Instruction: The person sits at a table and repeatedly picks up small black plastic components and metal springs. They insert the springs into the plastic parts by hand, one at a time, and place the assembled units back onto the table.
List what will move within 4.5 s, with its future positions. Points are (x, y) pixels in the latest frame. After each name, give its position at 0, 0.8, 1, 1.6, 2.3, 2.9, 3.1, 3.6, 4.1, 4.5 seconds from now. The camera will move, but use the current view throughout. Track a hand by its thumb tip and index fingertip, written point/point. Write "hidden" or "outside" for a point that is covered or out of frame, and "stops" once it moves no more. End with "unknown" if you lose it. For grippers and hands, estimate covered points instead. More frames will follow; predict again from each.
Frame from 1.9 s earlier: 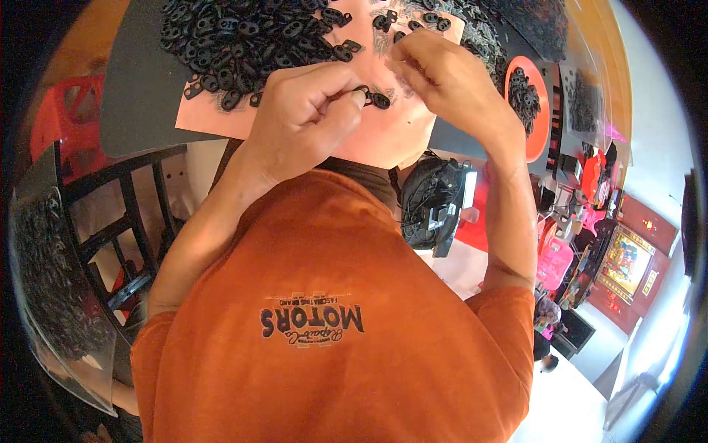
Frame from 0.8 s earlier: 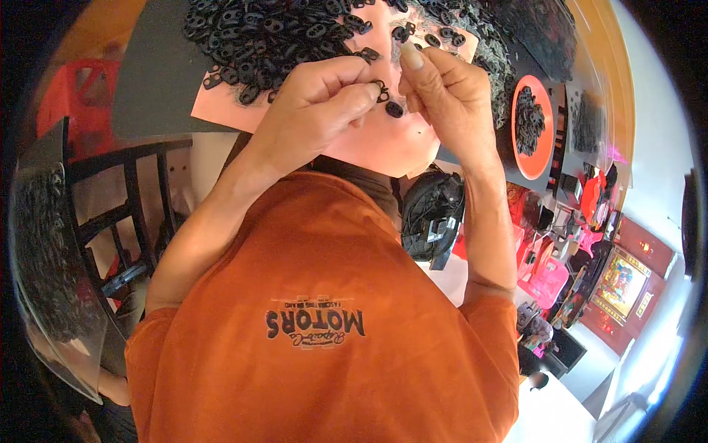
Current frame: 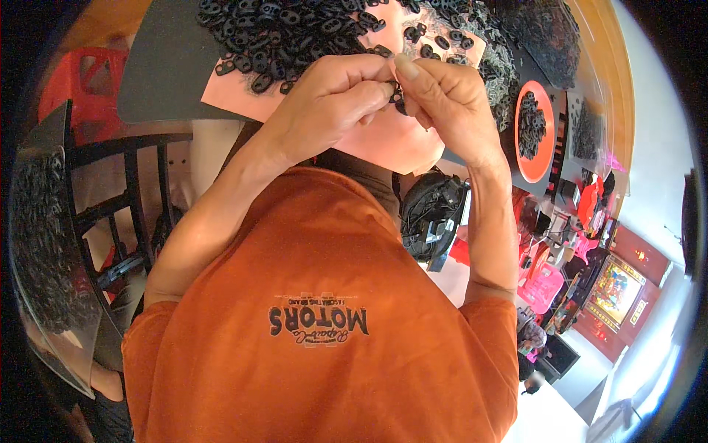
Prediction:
black plastic cord lock plunger: (395, 92) (396, 89) (397, 88) (392, 92) (395, 106) (396, 106) (395, 106) (392, 95) (387, 68) (393, 76)
black oval cord lock housing: hidden hidden hidden (372, 21) (372, 21) (372, 21) (372, 23) (392, 34) (416, 49) (414, 67)
left hand: (391, 91)/(393, 102) (394, 86)/(387, 104) (393, 84)/(388, 102) (386, 89)/(384, 102) (383, 104)/(375, 119) (386, 107)/(378, 116) (386, 107)/(379, 115) (386, 94)/(382, 108) (380, 65)/(381, 85) (389, 72)/(383, 94)
right hand: (404, 66)/(399, 103) (445, 56)/(412, 96) (423, 69)/(407, 89) (401, 86)/(408, 94) (398, 29)/(398, 18) (399, 32)/(404, 24) (386, 26)/(396, 19) (401, 16)/(414, 40) (426, 42)/(423, 72) (422, 56)/(429, 90)

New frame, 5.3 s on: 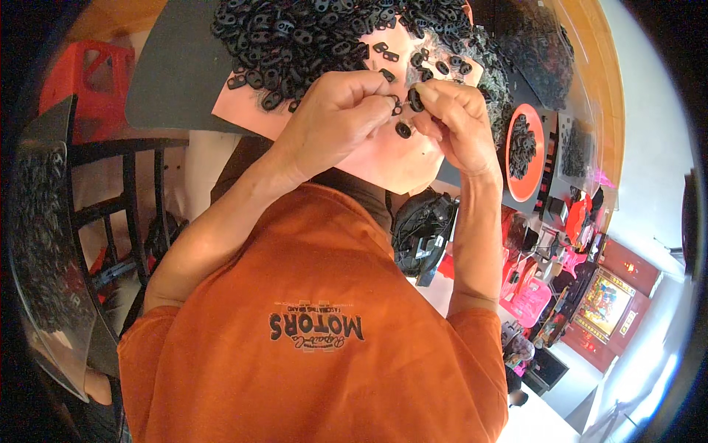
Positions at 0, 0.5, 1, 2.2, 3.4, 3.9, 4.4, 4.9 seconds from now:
black plastic cord lock plunger: (395, 105) (394, 107) (395, 106) (395, 119) hidden (396, 136) hidden hidden
black oval cord lock housing: (415, 100) (407, 105) (404, 105) (403, 118) hidden (403, 136) hidden hidden
left hand: (392, 103)/(384, 121) (389, 108)/(380, 123) (393, 106)/(389, 120) (396, 101)/(385, 130) (388, 130)/(363, 129) (393, 122)/(378, 141) (399, 118)/(380, 143) (395, 134)/(366, 147)
right hand: (424, 89)/(416, 111) (416, 94)/(403, 110) (412, 93)/(407, 122) (379, 135)/(400, 94) (374, 139)/(395, 129) (434, 121)/(412, 137) (480, 126)/(471, 131) (518, 125)/(512, 117)

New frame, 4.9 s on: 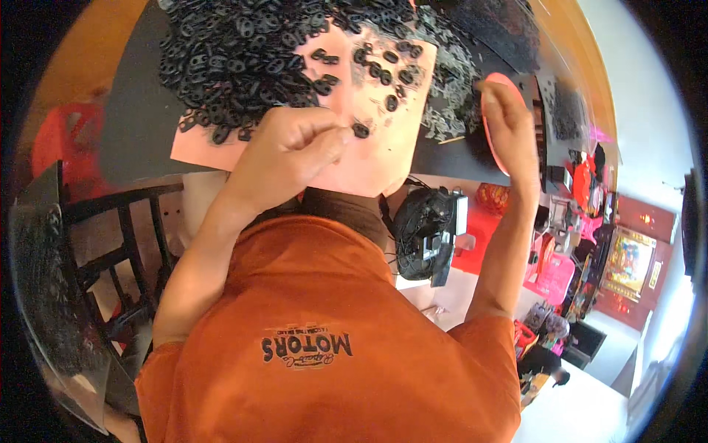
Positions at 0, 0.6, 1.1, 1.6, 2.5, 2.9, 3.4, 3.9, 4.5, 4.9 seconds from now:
black plastic cord lock plunger: (331, 60) (331, 60) (331, 60) (331, 60) (331, 60) (332, 58) (341, 92) (341, 94) (360, 123) (352, 129)
left hand: (346, 135)/(321, 156) (348, 139)/(318, 159) (346, 143)/(319, 159) (347, 141)/(317, 160) (346, 127)/(339, 143) (345, 131)/(341, 146) (335, 99)/(342, 113) (325, 86)/(345, 98) (359, 139)/(368, 161) (340, 162)/(328, 169)
right hand: (489, 95)/(482, 88) (363, 67)/(361, 58) (374, 59)/(369, 45) (375, 67)/(375, 52) (363, 86)/(364, 89) (348, 66)/(350, 60) (356, 104)/(353, 89) (353, 114)/(350, 84) (345, 147)/(363, 135) (337, 140)/(355, 147)

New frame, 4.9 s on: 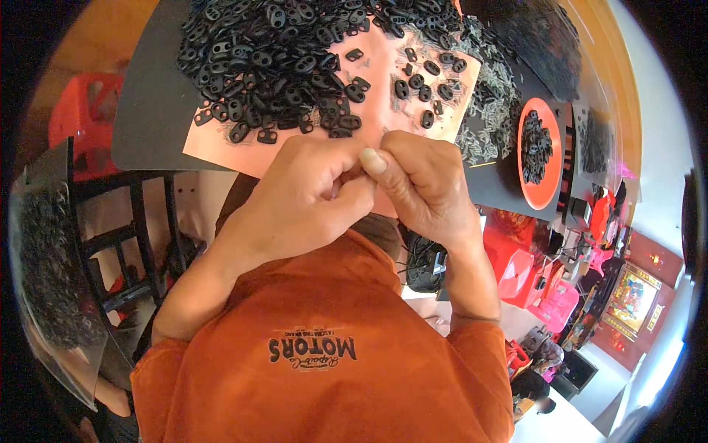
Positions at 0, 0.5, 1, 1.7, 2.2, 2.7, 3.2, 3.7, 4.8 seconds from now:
black plastic cord lock plunger: (385, 151) (377, 157) (378, 152) (378, 151) (376, 149) (377, 151) (373, 143) (373, 133) (378, 149)
left hand: (365, 181)/(352, 185) (365, 156)/(350, 173) (366, 152)/(349, 169) (360, 152)/(347, 171) (360, 150)/(351, 170) (360, 153)/(349, 172) (363, 142)/(357, 164) (367, 139)/(369, 153) (370, 153)/(361, 170)
right hand: (365, 157)/(384, 166) (374, 66)/(369, 49) (384, 51)/(363, 35) (369, 53)/(366, 41) (381, 51)/(384, 44) (360, 50)/(371, 40) (391, 56)/(401, 53) (396, 114)/(393, 115) (386, 136)/(390, 145)

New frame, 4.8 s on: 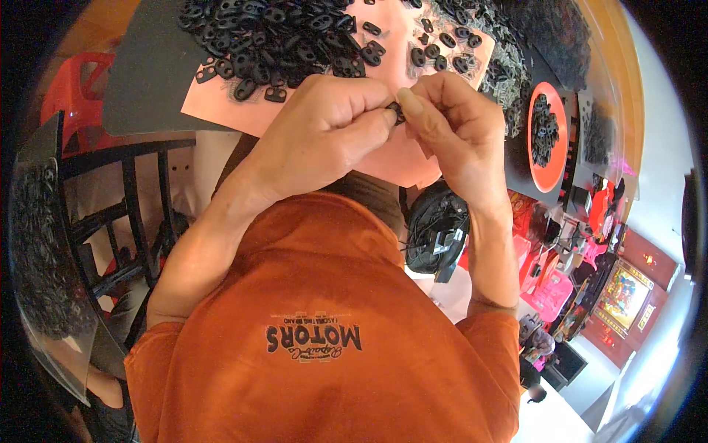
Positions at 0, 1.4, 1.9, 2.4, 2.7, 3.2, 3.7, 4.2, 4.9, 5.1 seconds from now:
black oval cord lock housing: (371, 56) (371, 56) (371, 56) (371, 56) (371, 56) (379, 55) (384, 49) (380, 59) stops
left hand: (387, 116)/(375, 134) (388, 127)/(360, 141) (385, 127)/(360, 140) (385, 129)/(360, 140) (385, 128)/(367, 140) (386, 127)/(361, 138) stops
right hand: (405, 99)/(407, 110) (400, 15)/(411, 20) (379, 13)/(389, 12) (392, 37)/(396, 27) (389, 54)/(395, 44) (391, 62)/(405, 54) (395, 56)/(404, 51) (410, 76)/(400, 54) (392, 62)/(400, 56) (385, 67)/(401, 55)

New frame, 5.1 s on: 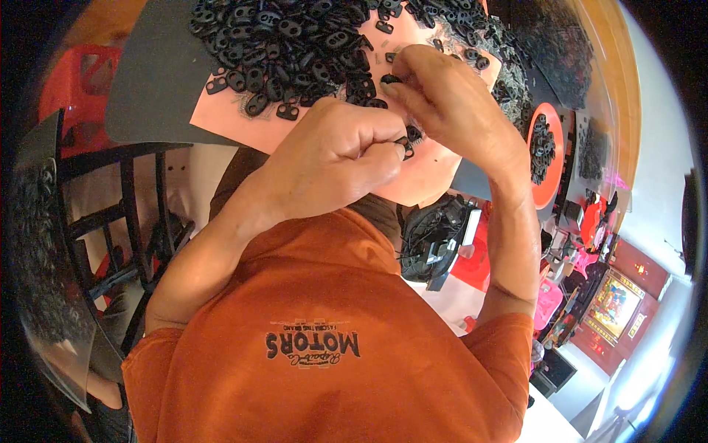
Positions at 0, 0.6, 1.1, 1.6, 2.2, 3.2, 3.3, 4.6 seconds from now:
black plastic cord lock plunger: (406, 147) (399, 132) (405, 143) (405, 145) (403, 144) (403, 144) (403, 144) (403, 156)
black oval cord lock housing: (391, 80) (440, 114) (433, 132) (427, 140) (413, 140) (410, 135) (411, 136) (408, 143)
left hand: (390, 153)/(368, 165) (393, 130)/(386, 152) (397, 140)/(382, 158) (390, 145)/(372, 161) (391, 146)/(377, 161) (403, 120)/(394, 146) (403, 121)/(394, 147) (395, 133)/(369, 164)
right hand: (395, 87)/(411, 76) (451, 100)/(438, 119) (443, 115)/(432, 135) (432, 124)/(427, 143) (415, 126)/(412, 135) (397, 161)/(409, 116) (397, 160)/(408, 116) (391, 169)/(409, 131)

